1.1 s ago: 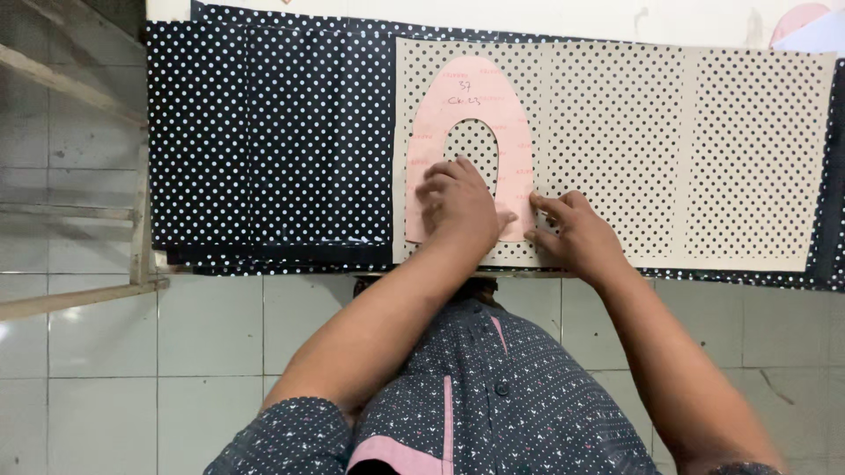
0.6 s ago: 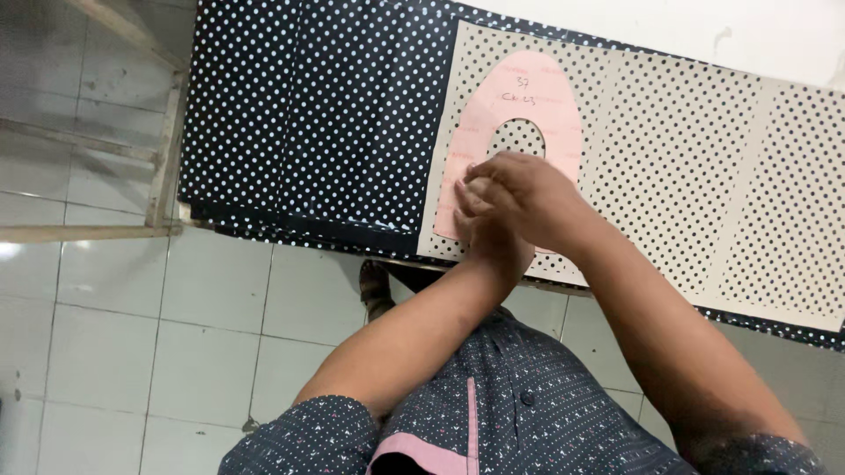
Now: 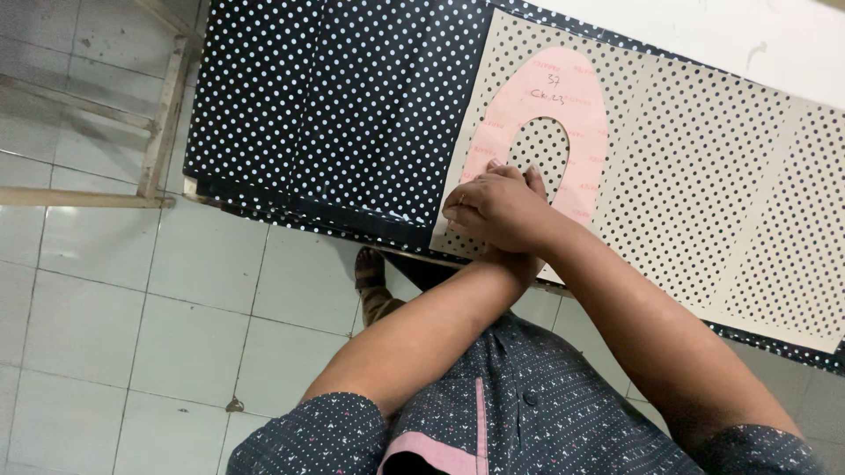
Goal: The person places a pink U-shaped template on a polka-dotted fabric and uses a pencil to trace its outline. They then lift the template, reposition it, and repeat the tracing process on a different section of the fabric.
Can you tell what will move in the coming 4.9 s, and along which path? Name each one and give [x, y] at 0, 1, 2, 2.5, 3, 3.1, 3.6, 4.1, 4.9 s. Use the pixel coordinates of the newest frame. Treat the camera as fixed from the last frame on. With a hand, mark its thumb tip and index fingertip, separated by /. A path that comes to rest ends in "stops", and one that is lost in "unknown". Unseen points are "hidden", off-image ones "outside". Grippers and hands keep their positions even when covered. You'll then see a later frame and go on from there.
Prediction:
thin tracing pencil: hidden [489, 112] [564, 42] [612, 94] [599, 229] [595, 249] [591, 264] [551, 259] [546, 240]
left hand: [554, 205]/[542, 169] [560, 233]/[569, 176] [557, 232]/[567, 175] [559, 232]/[568, 177] [557, 233]/[562, 176] [558, 234]/[560, 177] [554, 230]/[556, 175] [542, 232]/[525, 164] [536, 234]/[497, 169]
right hand: [451, 215]/[452, 214] [492, 111]/[491, 115] [565, 37]/[568, 35] [613, 93]/[616, 92] [598, 236]/[598, 231] [594, 250]/[594, 245] [593, 270]/[592, 264] [559, 270]/[558, 262] [546, 254]/[548, 247]

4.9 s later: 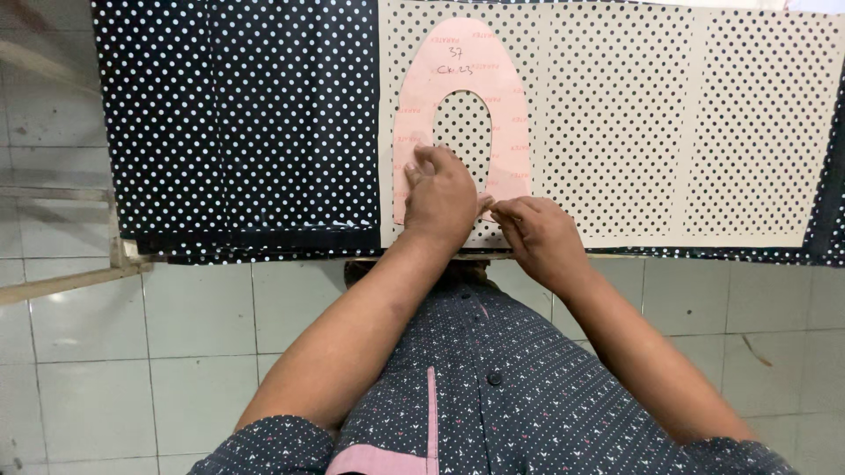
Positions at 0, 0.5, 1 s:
thin tracing pencil: [492, 207] [501, 186] [508, 154]
left hand: [486, 203]/[430, 149] [417, 199]/[413, 155] [412, 196]/[411, 155]
right hand: [496, 221]/[497, 214] [499, 191]/[501, 187] [504, 151]/[510, 147]

